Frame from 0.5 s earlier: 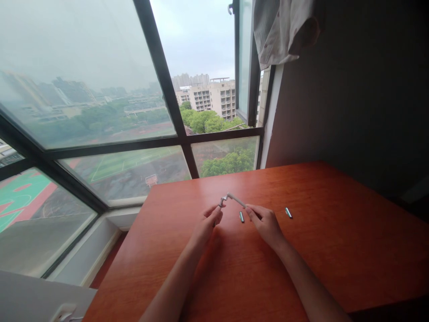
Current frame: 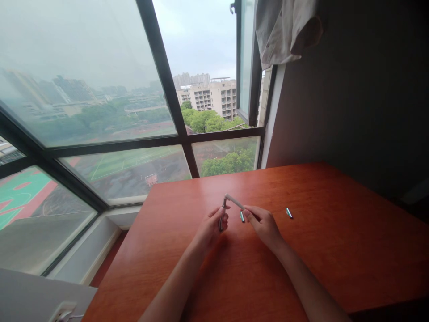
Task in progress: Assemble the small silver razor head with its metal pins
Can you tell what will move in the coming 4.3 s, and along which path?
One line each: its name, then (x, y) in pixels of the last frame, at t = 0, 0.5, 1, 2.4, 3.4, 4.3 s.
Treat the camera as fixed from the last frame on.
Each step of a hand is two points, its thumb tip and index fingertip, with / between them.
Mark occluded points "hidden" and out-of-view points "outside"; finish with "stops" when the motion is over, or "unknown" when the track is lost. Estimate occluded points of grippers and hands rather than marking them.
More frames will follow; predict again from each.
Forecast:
silver razor handle: (222, 215) (221, 212) (220, 212) (220, 209) (224, 209) (233, 213)
slim white cleaning brush: (245, 208) (249, 206) (268, 207) (282, 216) stops
small silver razor head: (242, 216) (242, 216) (242, 216) (242, 216) (244, 216) (249, 207)
left hand: (226, 208)/(230, 208) (223, 208)/(227, 206) (224, 207)/(227, 206) (224, 208)/(227, 208) (225, 210)/(230, 207) (236, 217)/(238, 213)
right hand: (246, 211)/(242, 217) (249, 208)/(247, 207) (270, 206)/(269, 211) (245, 223)/(240, 213) (245, 223)/(243, 219) (254, 212)/(247, 202)

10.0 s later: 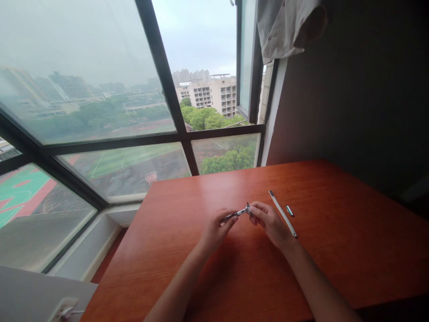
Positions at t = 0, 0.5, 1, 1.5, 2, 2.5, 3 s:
silver razor handle: (236, 214) (235, 210) (239, 214) (240, 215) (258, 206) (271, 207) (271, 206)
small silver razor head: (248, 208) (243, 197) (242, 196) (244, 196) (252, 188) (261, 196) (262, 195)
left hand: (238, 218)/(241, 215) (236, 218)/(237, 207) (243, 221)/(242, 213) (241, 218)/(236, 215) (243, 222)/(243, 222) stops
right hand: (250, 208)/(251, 217) (239, 216)/(237, 217) (239, 215)/(237, 217) (241, 212)/(238, 212) (256, 202)/(256, 204) (269, 206)/(271, 209) (270, 206)/(272, 208)

